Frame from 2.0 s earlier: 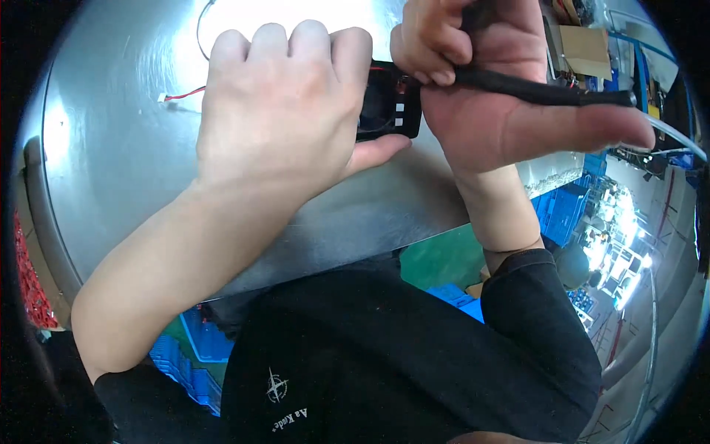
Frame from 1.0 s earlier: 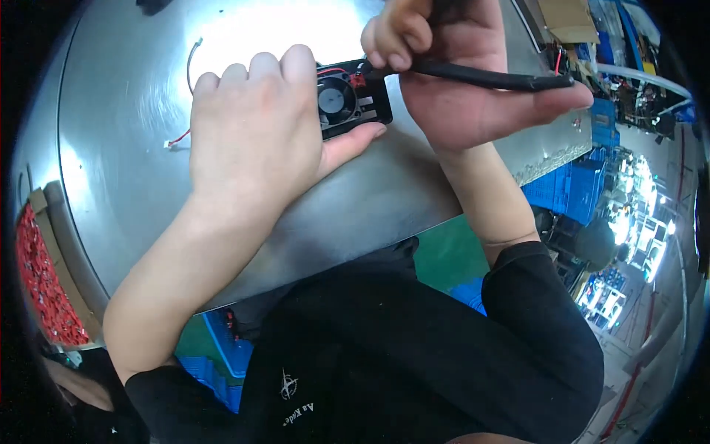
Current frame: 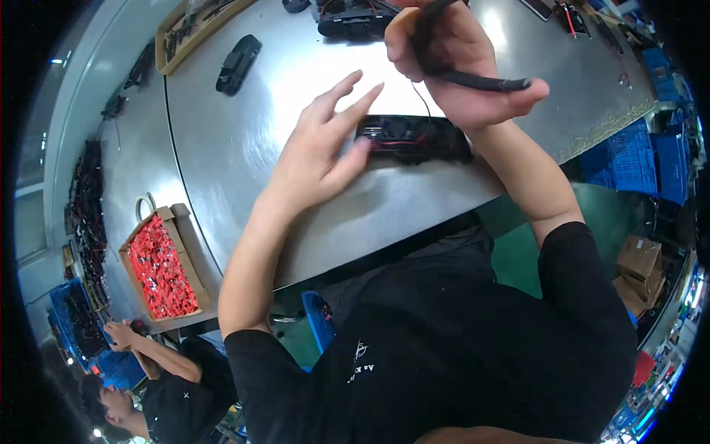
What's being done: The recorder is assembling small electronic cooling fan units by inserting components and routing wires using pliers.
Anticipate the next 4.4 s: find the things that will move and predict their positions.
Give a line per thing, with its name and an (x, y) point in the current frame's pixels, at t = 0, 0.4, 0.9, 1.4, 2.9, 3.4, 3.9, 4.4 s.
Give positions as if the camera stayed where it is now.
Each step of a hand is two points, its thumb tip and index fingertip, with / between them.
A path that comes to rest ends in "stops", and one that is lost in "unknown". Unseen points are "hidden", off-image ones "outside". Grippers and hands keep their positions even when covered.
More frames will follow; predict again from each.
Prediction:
black-handled cutting pliers: (438, 64) (404, 89) (389, 90) (368, 96) (337, 108) (340, 106) (354, 107) (325, 102)
black dual-fan housing with wires: (413, 139) (407, 147) (370, 113) (363, 101) (342, 119) (340, 121) (343, 131) (354, 129)
left hand: (370, 158)/(388, 104) (391, 165)/(364, 112) (372, 137)/(328, 109) (364, 132)/(327, 103) (351, 136)/(324, 117) (350, 134)/(322, 117) (351, 131)/(326, 120) (354, 141)/(323, 127)
right hand: (575, 79)/outside (515, 29)/(337, 23) (533, 20)/outside (499, 233)/(288, 81) (437, 38)/(273, 77) (440, 40)/(291, 86) (426, 36)/(305, 85) (324, 25)/(308, 107)

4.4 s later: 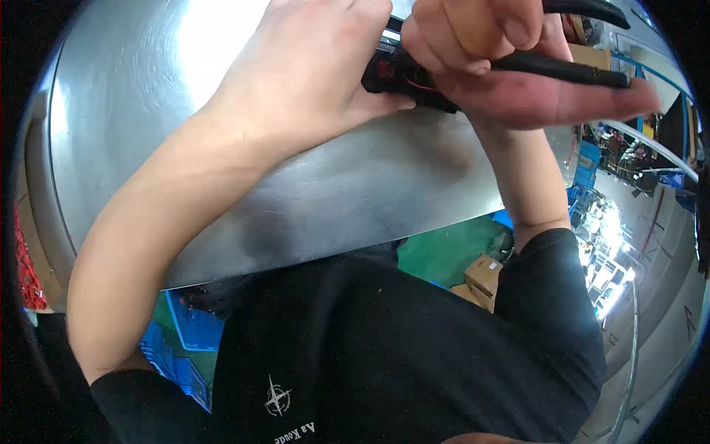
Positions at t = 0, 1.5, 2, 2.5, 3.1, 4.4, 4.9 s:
black-handled cutting pliers: (532, 55) (558, 70) (510, 83) (503, 132) (558, 80) (491, 23) (420, 48)
black dual-fan housing with wires: (419, 75) (447, 70) (423, 63) (396, 56) (406, 55) outside outside
left hand: (408, 89)/(364, 36) (440, 106)/(424, 27) (423, 99)/(387, 36) (396, 89)/(391, 38) (401, 94)/(373, 24) (133, 268)/(128, 258) unknown

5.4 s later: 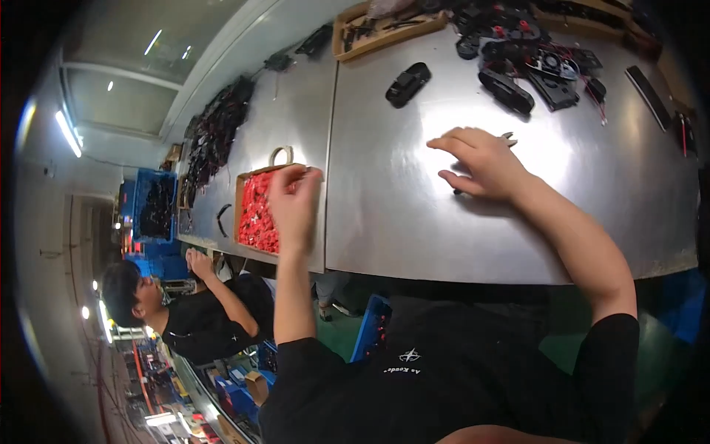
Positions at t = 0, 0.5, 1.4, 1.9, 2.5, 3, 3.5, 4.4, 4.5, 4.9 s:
black dual-fan housing with wires: (277, 61) (277, 61) (278, 83) (370, 157) (405, 140) (417, 150) (419, 164) (435, 160) stops
red socket connector with metal pins: hidden (448, 205) (445, 192) (457, 130) (507, 105) (509, 92) (489, 99) (462, 132) (461, 132) (452, 134)
left hand: (309, 177)/(304, 171) (330, 124)/(327, 120) (307, 119)/(304, 118) (377, 162)/(370, 119) (381, 108)/(396, 109) (394, 120)/(410, 116) (408, 129)/(422, 112) (426, 142)/(429, 105) (427, 142)/(428, 105) (421, 138)/(430, 107)
right hand: (444, 184)/(432, 151) (445, 215)/(449, 202) (437, 202)/(444, 195) (445, 130)/(455, 133) (488, 101)/(490, 93) (509, 93)/(510, 90) (485, 103)/(490, 94) (458, 137)/(463, 132) (458, 139)/(462, 130) (459, 145)/(457, 130)

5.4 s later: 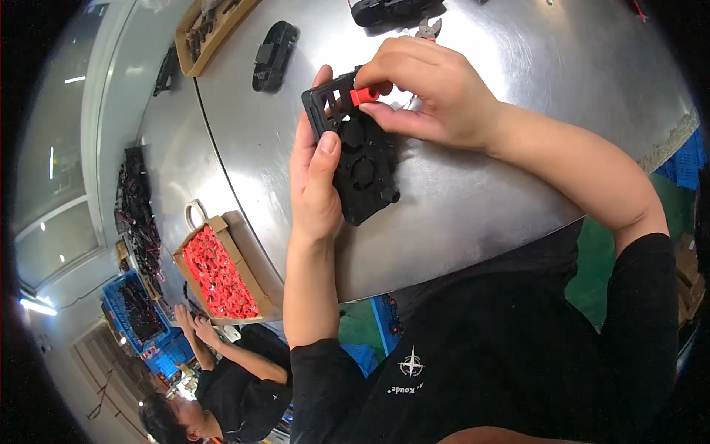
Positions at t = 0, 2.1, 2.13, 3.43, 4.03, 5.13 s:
black-handled cutting pliers: (419, 53) (403, 81) (397, 86) (423, 72) stops
black dual-fan housing with wires: (353, 148) (377, 166) (377, 166) (410, 120) hidden (380, 159)
red socket connector with metal pins: (365, 97) (401, 140) (402, 140) hidden hidden (413, 133)
left hand: (331, 134)/(323, 76) (417, 175)/(424, 136) (416, 174)/(426, 135) (462, 138)/(453, 106) (400, 137)/(384, 101) (434, 170)/(439, 126)
right hand: (373, 107)/(364, 86) (362, 57)/(354, 67) (357, 43)/(351, 68) (368, 49)/(361, 49) (213, 267)/(212, 263) (457, 27)/(456, 18)

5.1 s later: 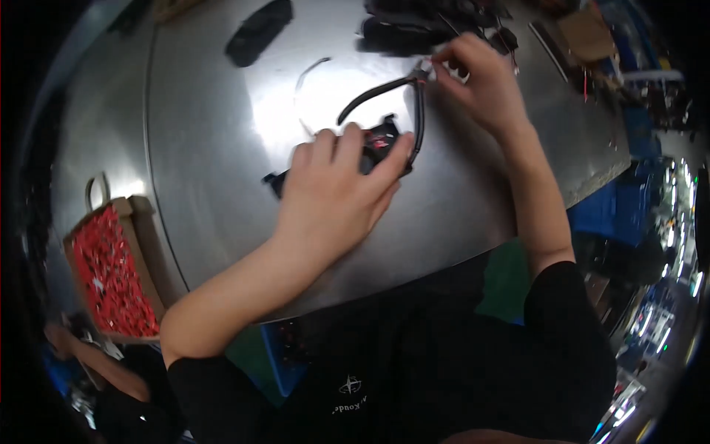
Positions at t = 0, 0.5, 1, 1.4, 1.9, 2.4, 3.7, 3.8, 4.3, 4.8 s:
black dual-fan housing with wires: (338, 161) (348, 151) (341, 154) (355, 153) (345, 163) (349, 159) (351, 156) stops
red socket connector with metal pins: (379, 143) (364, 137) (366, 133) (389, 134) hidden hidden hidden hidden hidden hidden
small red square cap: hidden (460, 86) (451, 82) (437, 86) (383, 129) stops
left hand: (389, 183)/(409, 142) (362, 182)/(396, 137) (364, 179)/(397, 133) (374, 176)/(370, 128) (377, 177)/(378, 112) (379, 176)/(381, 112) (378, 176)/(369, 118) (379, 176)/(369, 118) (385, 176)/(367, 118) (383, 178)/(365, 122)
right hand: (443, 67)/(446, 60) (466, 85)/(476, 79) (451, 86)/(455, 79) (432, 97)/(430, 87) (400, 141)/(393, 130) (406, 143)/(392, 130) (471, 253)/(451, 259) (484, 283)/(471, 288) (553, 322)/(551, 320) (552, 305)/(580, 332)

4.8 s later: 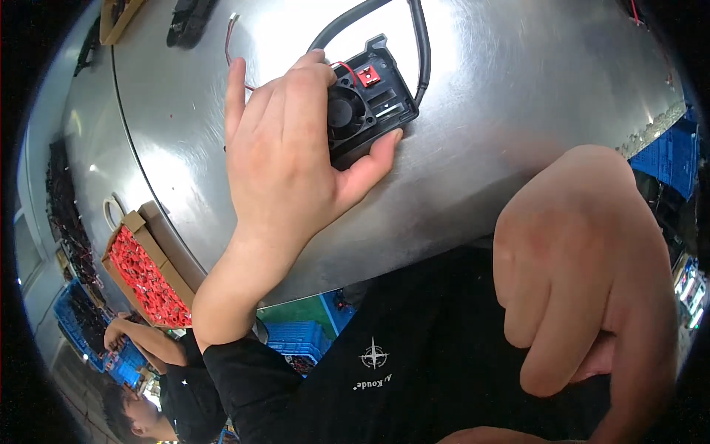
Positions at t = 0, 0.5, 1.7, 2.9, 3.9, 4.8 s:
black-handled cutting pliers: (390, 20) (390, 20) outside (349, 71) (339, 94) (435, 28)
black dual-fan housing with wires: (330, 113) (317, 120) (328, 115) (331, 116) (332, 115) (338, 114)
small red square cap: (368, 75) (355, 81) (367, 73) (368, 72) (371, 71) hidden
left hand: (383, 134)/(332, 70) (388, 126)/(336, 60) (381, 131)/(338, 81) (383, 127)/(327, 73) (368, 129)/(328, 80) (386, 131)/(336, 81)
right hand: (578, 389)/outside (622, 373)/(599, 427) unknown

